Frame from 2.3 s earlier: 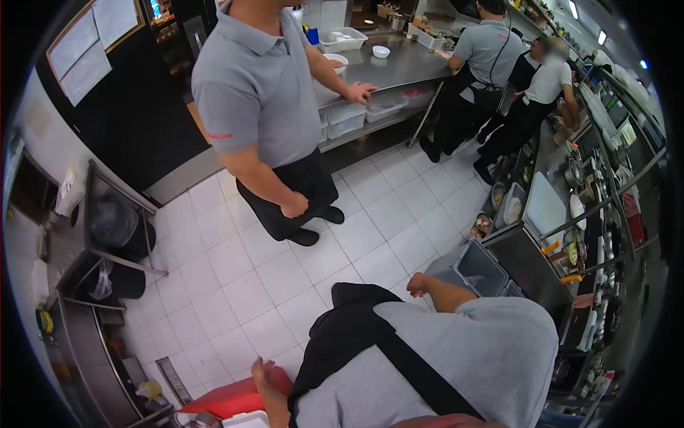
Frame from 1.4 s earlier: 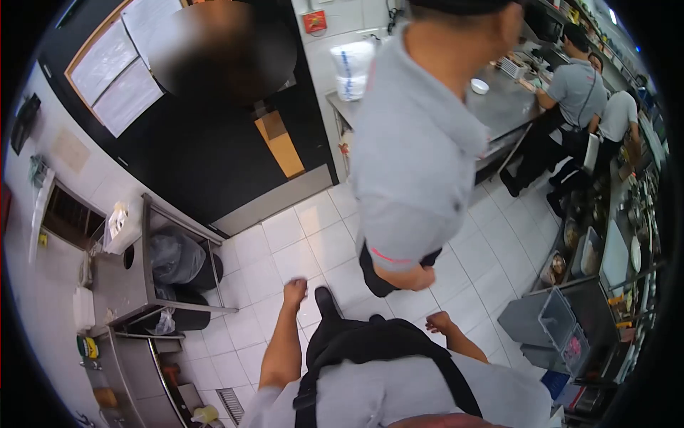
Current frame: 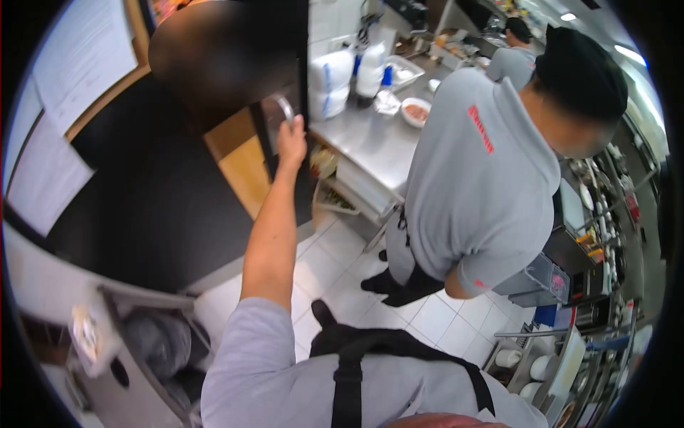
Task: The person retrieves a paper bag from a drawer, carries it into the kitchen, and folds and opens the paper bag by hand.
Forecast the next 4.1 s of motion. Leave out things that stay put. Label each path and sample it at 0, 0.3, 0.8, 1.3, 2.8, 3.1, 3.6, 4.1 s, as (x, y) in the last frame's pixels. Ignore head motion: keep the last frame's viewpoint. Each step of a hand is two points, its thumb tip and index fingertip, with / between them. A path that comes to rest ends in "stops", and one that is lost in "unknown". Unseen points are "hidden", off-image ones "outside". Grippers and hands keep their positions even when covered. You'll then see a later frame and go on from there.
black swinging door with narrow window: (166, 160) (167, 259) (107, 390) (82, 351) (98, 320) (98, 320) hidden hidden
left hand: (299, 116)/(296, 124) (335, 207)/(329, 213) (278, 427)/(309, 425) (251, 397)/(271, 395) (172, 256)/(178, 257) (156, 239)/(160, 241) (131, 158)/(134, 162) (153, 182)/(153, 185)
right hand: (431, 354)/(428, 356) (433, 346)/(431, 348) (392, 336)/(390, 334) (305, 324)/(304, 323) (216, 187)/(218, 188) (236, 154)/(239, 153) (235, 152)/(239, 154) (201, 98)/(203, 100)

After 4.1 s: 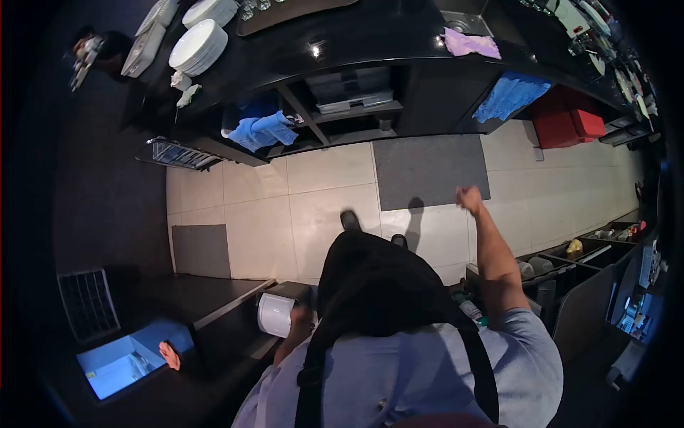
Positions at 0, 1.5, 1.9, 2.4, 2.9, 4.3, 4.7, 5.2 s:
clear plastic drawer: (351, 88) (353, 103) (352, 107) (350, 105) (350, 103) (370, 106) (367, 103) (362, 102)
brown paper bag: hidden (371, 103) (371, 103) (371, 105) (367, 100) hidden hidden (415, 226)
left hand: (314, 304)/(312, 304) (353, 116)/(353, 114) (356, 121)/(355, 120) (355, 126)/(356, 125) (348, 106)/(348, 105) (334, 102)/(343, 108) (334, 95)/(345, 95) (420, 203)/(432, 204)
right hand: (456, 188)/(456, 198) (415, 154)/(413, 153) (373, 103)/(370, 94) (378, 106)/(375, 99) (359, 105)/(361, 98) (451, 267)/(454, 273) (410, 283)/(406, 292) (424, 254)/(422, 257)

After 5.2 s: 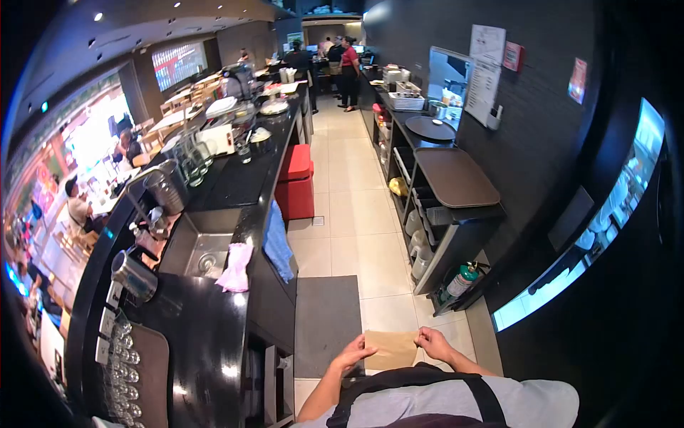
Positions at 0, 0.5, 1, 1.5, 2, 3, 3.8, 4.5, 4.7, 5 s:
black swinging door with narrow window: (604, 278) (604, 278) (619, 251) (629, 235) (637, 236) (640, 243) (635, 251) (644, 223) stops
brown paper bag: (390, 349) (474, 315) (517, 287) (538, 272) (553, 266) (575, 255) (584, 243) (600, 235) (595, 234) (589, 230)
left hand: (375, 346)/(373, 336) (470, 319)/(467, 322) (525, 284)/(519, 282) (545, 265)/(538, 265) (559, 258)/(554, 260) (578, 245)/(575, 248) (588, 231)/(584, 234) (604, 225)/(602, 227) (601, 222)/(599, 225) (589, 214)/(588, 219)
right hand: (416, 340)/(419, 341) (503, 310)/(503, 307) (589, 200)/(590, 193) (594, 197)/(595, 191) (607, 199)/(607, 191) (625, 212)/(626, 208) (641, 231)/(642, 232) (612, 231)/(616, 227) (603, 233)/(603, 232) (601, 232)/(601, 232)

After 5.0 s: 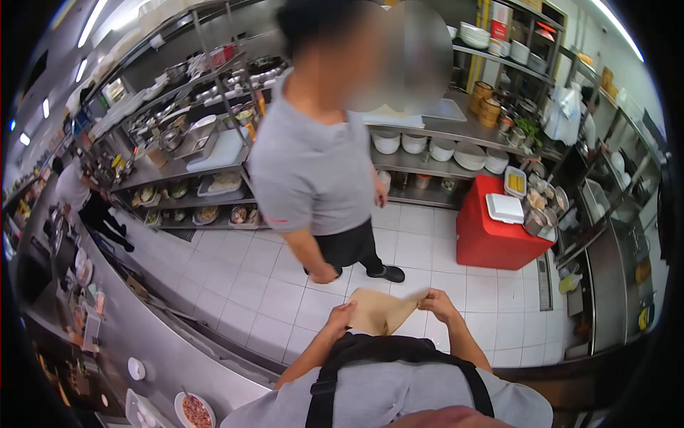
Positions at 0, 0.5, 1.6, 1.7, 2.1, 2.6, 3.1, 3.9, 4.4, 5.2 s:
brown paper bag: (382, 311) (327, 287) (330, 156) (319, 146) (320, 112) (328, 97) (326, 84) (303, 76) (270, 75) (251, 72)
left hand: (355, 300)/(361, 304) (299, 266)/(306, 270) (289, 154)/(287, 147) (305, 153)/(300, 139) (317, 121)/(315, 117) (316, 96)/(318, 98) (319, 85)/(320, 87) (294, 80)/(295, 81) (268, 77)/(268, 79) (248, 72)/(246, 75)
right hand: (418, 302)/(417, 299) (363, 287)/(361, 291) (342, 147)/(343, 149) (338, 146)/(339, 147) (325, 115)/(327, 115) (337, 98)/(338, 98) (332, 82)/(333, 83) (316, 71)/(315, 73) (274, 76)/(273, 75) (252, 71)/(251, 73)

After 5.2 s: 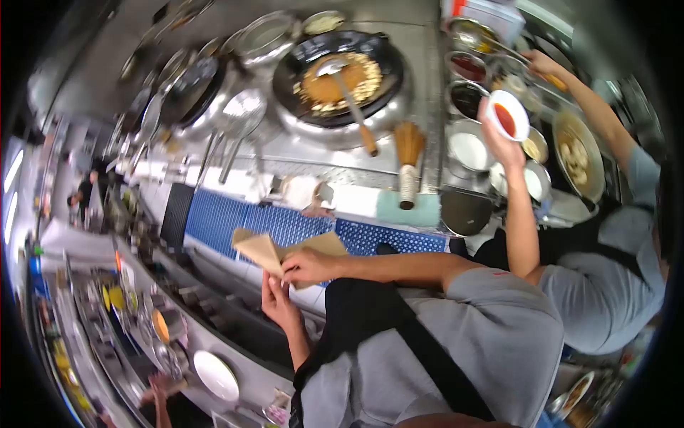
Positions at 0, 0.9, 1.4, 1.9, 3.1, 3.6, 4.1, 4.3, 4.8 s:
brown paper bag: (283, 255) (197, 298) (187, 345) (168, 355) (158, 360) (162, 363) (165, 361) stops
left hand: (271, 280)/(266, 268) (196, 317)/(195, 307) (184, 357)/(185, 354) (175, 376)/(178, 379) (161, 372)/(164, 370) (164, 373)/(167, 372) (166, 369)/(171, 368) stops
right hand: (287, 280)/(285, 275) (199, 274)/(200, 274) (181, 317)/(178, 318) (147, 332)/(145, 332) (146, 356)/(141, 358) (148, 357)/(145, 357) (150, 355)/(149, 354) (155, 349)/(153, 349) (156, 349)/(155, 348)

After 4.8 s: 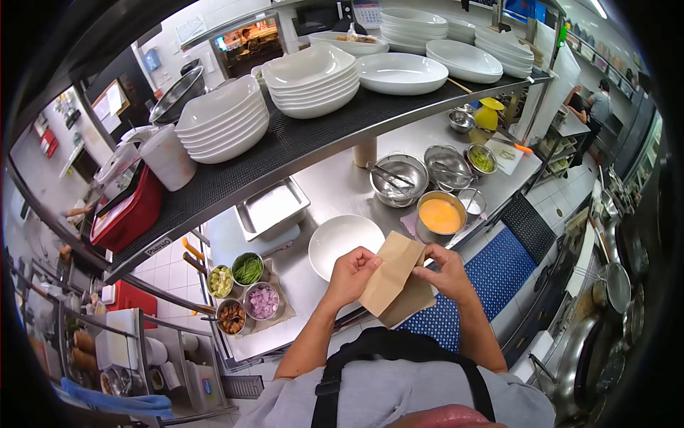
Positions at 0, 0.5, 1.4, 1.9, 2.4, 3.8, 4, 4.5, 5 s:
brown paper bag: (398, 279) (387, 277) (463, 287) (487, 325) (465, 400) outside stops
left hand: (377, 261)/(378, 261) (348, 268)/(357, 260) (435, 280)/(435, 282) (478, 287)/(480, 288) (467, 370)/(467, 371) (448, 419)/(442, 421) (445, 416)/(440, 418) stops
right hand: (417, 268)/(420, 263) (416, 260)/(414, 249) (482, 284)/(476, 277) (502, 357)/(502, 351) outside outside outside unknown

